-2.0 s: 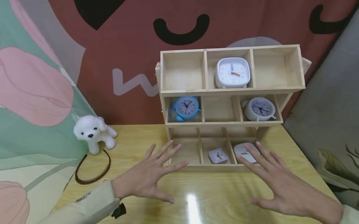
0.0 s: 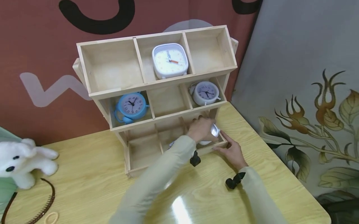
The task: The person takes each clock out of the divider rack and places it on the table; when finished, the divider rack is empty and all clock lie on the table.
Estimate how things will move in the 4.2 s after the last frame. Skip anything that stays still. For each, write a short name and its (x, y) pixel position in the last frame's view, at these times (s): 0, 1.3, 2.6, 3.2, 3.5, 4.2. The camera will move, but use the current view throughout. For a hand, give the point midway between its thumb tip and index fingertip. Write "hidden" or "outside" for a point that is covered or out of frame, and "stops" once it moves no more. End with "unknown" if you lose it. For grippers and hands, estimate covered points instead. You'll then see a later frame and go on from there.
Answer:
white rounded-square clock: (209, 133) (210, 171) (207, 172) stops
small lavender square clock: (172, 144) (172, 144) (181, 144) (183, 146) (184, 147) (185, 153)
left hand: (218, 133) (219, 176) (186, 144) (184, 147) (184, 149) (187, 155)

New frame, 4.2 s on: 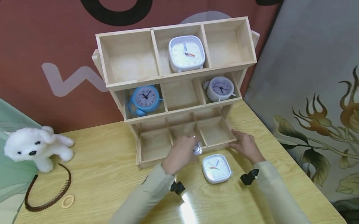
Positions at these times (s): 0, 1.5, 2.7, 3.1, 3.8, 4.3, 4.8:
small lavender square clock: (196, 149) (192, 172) (188, 174) stops
white round twin-bell alarm clock: (220, 88) (220, 88) (220, 89) (221, 89) (220, 89) (225, 86) (227, 100)
left hand: (198, 151) (194, 176) (236, 99) (231, 93) (234, 87) (238, 85) (241, 102)

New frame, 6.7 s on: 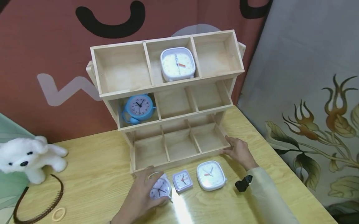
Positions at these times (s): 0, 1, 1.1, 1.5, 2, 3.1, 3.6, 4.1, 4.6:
blue round twin-bell alarm clock: (140, 107) (142, 106) (142, 105) (142, 108) (148, 108) (129, 167) (126, 197) stops
left hand: (167, 185) (150, 103) (150, 102) (150, 105) (156, 110) (138, 168) (133, 198) stops

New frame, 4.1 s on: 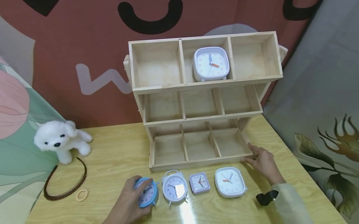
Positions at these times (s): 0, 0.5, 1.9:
left hand: (152, 193) (153, 193) (231, 55)

